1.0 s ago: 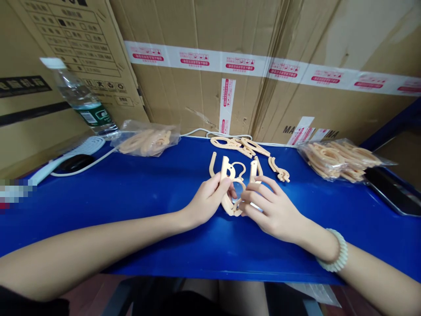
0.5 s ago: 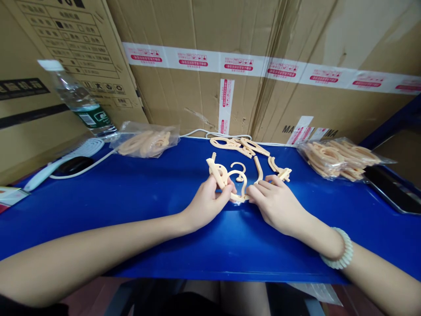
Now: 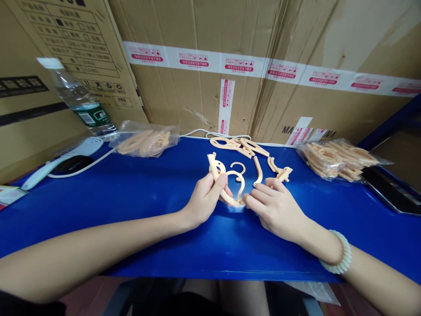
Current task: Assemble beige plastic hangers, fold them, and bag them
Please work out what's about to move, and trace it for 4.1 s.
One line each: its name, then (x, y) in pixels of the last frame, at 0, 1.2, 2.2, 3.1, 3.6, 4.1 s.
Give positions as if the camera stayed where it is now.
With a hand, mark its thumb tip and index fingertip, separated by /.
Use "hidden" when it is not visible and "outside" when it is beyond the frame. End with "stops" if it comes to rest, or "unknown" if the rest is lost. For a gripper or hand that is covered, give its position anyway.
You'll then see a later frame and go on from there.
beige folding hanger body: (220, 186) (220, 188) (231, 178) (233, 192) stops
beige hanger inner arm: (271, 185) (263, 172) hidden (264, 172) stops
beige hanger end piece: (218, 168) (218, 169) (242, 167) (262, 202) (265, 207) (263, 199)
beige hanger hook: (238, 180) (236, 183) (246, 199) (234, 211) (227, 217) (229, 220)
left hand: (230, 172)/(227, 188) (230, 173)/(225, 188) (232, 183)/(241, 177) (233, 192)/(238, 187) (239, 192)/(228, 196) (240, 193)/(230, 198)
right hand: (252, 198)/(249, 204) (267, 180)/(257, 179) (252, 211)/(241, 181) (250, 193)/(249, 200) (248, 193)/(254, 209) (253, 195)/(261, 214)

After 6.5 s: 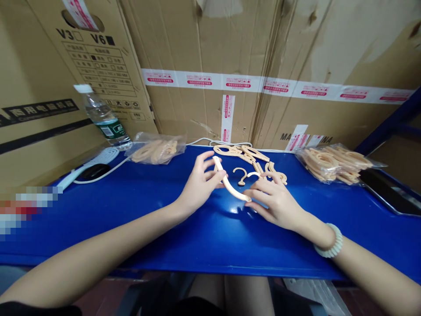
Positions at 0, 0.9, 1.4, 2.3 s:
beige folding hanger body: (228, 184) (213, 177) (198, 160) (218, 172)
beige hanger hook: (253, 178) (257, 185) (246, 171) (243, 175)
left hand: (224, 170)/(217, 154) (235, 196)/(231, 202) (219, 178)/(219, 181) (219, 191)/(224, 187)
right hand: (247, 202)/(243, 198) (240, 206)/(243, 202) (240, 176)/(241, 175) (277, 176)/(273, 169)

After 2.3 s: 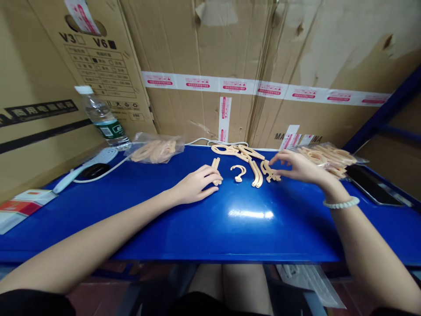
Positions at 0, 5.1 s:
left hand: (217, 186)/(222, 183) (239, 226)/(249, 224)
right hand: (272, 171)/(268, 166) (255, 155)/(254, 147)

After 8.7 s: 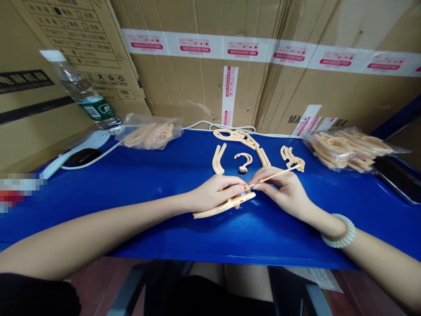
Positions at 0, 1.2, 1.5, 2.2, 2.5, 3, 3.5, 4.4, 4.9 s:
beige folding hanger body: (225, 204) (220, 194) (220, 194) (221, 191) (227, 188) (229, 179) (229, 183) (224, 177) (224, 174)
beige hanger end piece: (276, 175) (314, 128) (298, 158) (296, 161) stops
beige hanger inner arm: (230, 205) (229, 200) (234, 197) (235, 188) (238, 177) (275, 172) (277, 175) (274, 162) (274, 162)
beige hanger end piece: hidden hidden hidden hidden hidden (229, 162) (229, 161) (223, 157) (221, 155)
beige hanger hook: hidden hidden hidden hidden hidden (240, 179) (239, 180) (235, 175) (234, 171)
left hand: (246, 188)/(249, 197) (245, 177)/(244, 181) (240, 172)/(241, 175) (237, 168)/(242, 165) (232, 156)/(242, 165) (240, 171)/(235, 187) (240, 169)/(231, 187) (235, 163)/(229, 181) (232, 171)/(230, 172)
right hand: (253, 184)/(250, 188) (297, 147)/(294, 144) (300, 154)/(291, 150) (253, 202)/(238, 195) (246, 204)/(238, 207) (253, 192)/(252, 198) (255, 196)/(253, 205) (284, 172)/(272, 175) (289, 172)/(273, 179)

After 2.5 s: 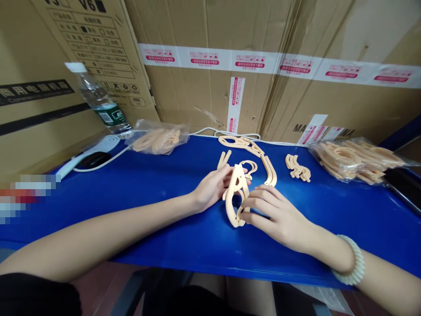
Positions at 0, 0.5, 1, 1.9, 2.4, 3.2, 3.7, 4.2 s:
beige folding hanger body: (231, 197) (233, 187) (233, 191) (229, 186) (229, 183) (234, 176) stops
beige hanger inner arm: (244, 189) (282, 185) (284, 188) (279, 172) stops
beige hanger end piece: hidden (234, 170) (234, 169) (228, 165) (226, 163) (243, 161) (242, 162) (251, 164)
beige hanger hook: hidden (244, 188) (244, 189) (240, 184) (239, 179) (242, 189) (251, 195) (252, 202)
left hand: (238, 165)/(246, 174) (245, 180)/(240, 196) (245, 178)/(236, 196) (240, 172)/(233, 190) (237, 179)/(235, 180) (240, 178)/(243, 165) (236, 174)/(240, 166) (236, 179)/(243, 173)
right hand: (250, 215)/(242, 217) (258, 202)/(256, 207) (259, 206)/(258, 216) (289, 181)/(276, 184) (294, 182)/(278, 188) (263, 200)/(245, 186) (261, 201)/(247, 194) (267, 198)/(255, 176)

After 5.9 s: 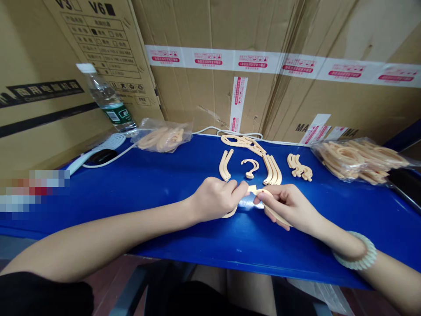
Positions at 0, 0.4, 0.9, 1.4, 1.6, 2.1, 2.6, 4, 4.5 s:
beige folding hanger body: (243, 190) (242, 189) (218, 195) (219, 193) (220, 194) (219, 179) (220, 178) (216, 166) (213, 155)
beige hanger end piece: (272, 206) (267, 194) (297, 170) (303, 169) (304, 169) (301, 166) (297, 163) stops
beige hanger hook: (232, 212) (233, 216) (228, 199) (236, 197) (239, 194) (238, 174) (237, 167) (263, 177) (251, 163)
left hand: (246, 189)/(239, 190) (246, 187)/(238, 192) (239, 174)/(237, 183) (236, 170)/(232, 176) (233, 168)/(231, 175) (221, 156)/(221, 158) (223, 157)/(219, 156) (234, 190)/(235, 201) (222, 169)/(225, 172)
right hand: (257, 193)/(257, 208) (260, 194)/(267, 209) (298, 158)/(297, 161) (309, 168)/(298, 169) (316, 172)/(301, 173) (261, 182)/(253, 169) (241, 192)/(232, 186) (241, 201)/(239, 198) (254, 173)/(249, 171)

